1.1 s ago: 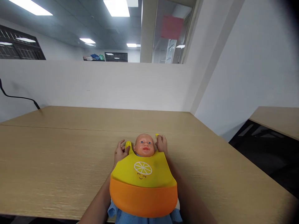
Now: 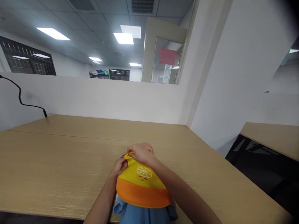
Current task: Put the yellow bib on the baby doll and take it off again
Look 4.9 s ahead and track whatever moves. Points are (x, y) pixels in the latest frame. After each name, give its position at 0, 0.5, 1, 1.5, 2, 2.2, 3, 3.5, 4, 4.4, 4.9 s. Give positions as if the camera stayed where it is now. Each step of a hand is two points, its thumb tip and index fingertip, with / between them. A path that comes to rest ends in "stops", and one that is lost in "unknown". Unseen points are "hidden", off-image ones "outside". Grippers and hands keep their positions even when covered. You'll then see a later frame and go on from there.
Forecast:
yellow bib with orange pocket: (143, 180) (154, 170) (199, 155) (181, 160) (181, 173) (181, 173) (182, 172) stops
left hand: (128, 155)/(127, 153) (129, 152)/(130, 154) (129, 154)/(130, 154) (131, 155)/(131, 156) (132, 156)/(132, 157) (132, 156)/(132, 157) (132, 160)/(132, 159) (119, 208)/(123, 194) (121, 207)/(124, 197) (121, 208)/(124, 202) (122, 209)/(124, 204)
right hand: (131, 154)/(128, 155) (165, 128)/(166, 128) (189, 122)/(191, 123) (197, 132)/(198, 132) (202, 160)/(204, 160) (203, 159)/(206, 158) (207, 180)/(206, 175) (170, 220)/(166, 192) (169, 208)/(166, 192) (170, 209)/(167, 195) (170, 211)/(168, 198)

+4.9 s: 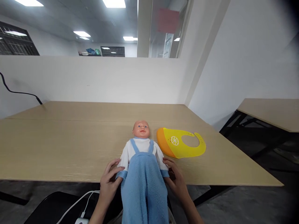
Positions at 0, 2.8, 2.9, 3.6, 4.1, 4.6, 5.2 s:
baby doll in blue overalls: (143, 173) (142, 149) (142, 145) (141, 137) stops
left hand: (122, 172)/(124, 168) (152, 124)/(145, 116) (152, 120)/(146, 114) (141, 137)/(139, 134) unknown
right hand: (164, 172)/(163, 162) (148, 113)/(138, 116) (148, 112)/(139, 115) (146, 110)/(141, 114) (160, 121)/(158, 123) (151, 171)/(153, 156) (148, 170)/(152, 156)

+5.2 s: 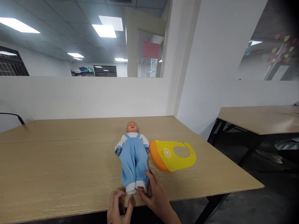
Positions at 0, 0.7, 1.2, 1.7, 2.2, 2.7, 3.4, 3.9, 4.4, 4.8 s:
left hand: (129, 195)/(127, 192) (133, 190)/(134, 193) (133, 192)/(134, 195) (132, 189)/(133, 194) (133, 194)/(133, 195) (135, 190)/(136, 185) (128, 188)/(133, 177) (128, 189)/(133, 181) (128, 190)/(132, 181) (125, 191)/(126, 173)
right hand: (142, 188)/(145, 171) (141, 189)/(145, 172) (141, 189)/(144, 172) (141, 189)/(144, 172) (141, 189)/(144, 172) (141, 189)/(144, 172) (142, 189)/(141, 174) (139, 188)/(141, 175) (140, 190)/(143, 173) (181, 173)/(183, 167)

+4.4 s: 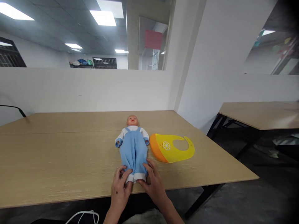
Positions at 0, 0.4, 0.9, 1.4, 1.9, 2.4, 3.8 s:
yellow bib with orange pocket: (168, 148) (168, 148) (168, 148) (167, 149) (163, 148) (163, 128) (127, 128)
left hand: (128, 179)/(132, 171) (125, 179)/(126, 164) (123, 182)/(126, 165) (123, 182)/(126, 165) (122, 182)/(126, 165) (123, 180)/(124, 165) (116, 121)/(118, 120)
right hand: (139, 179)/(143, 164) (179, 165)/(181, 159) unknown

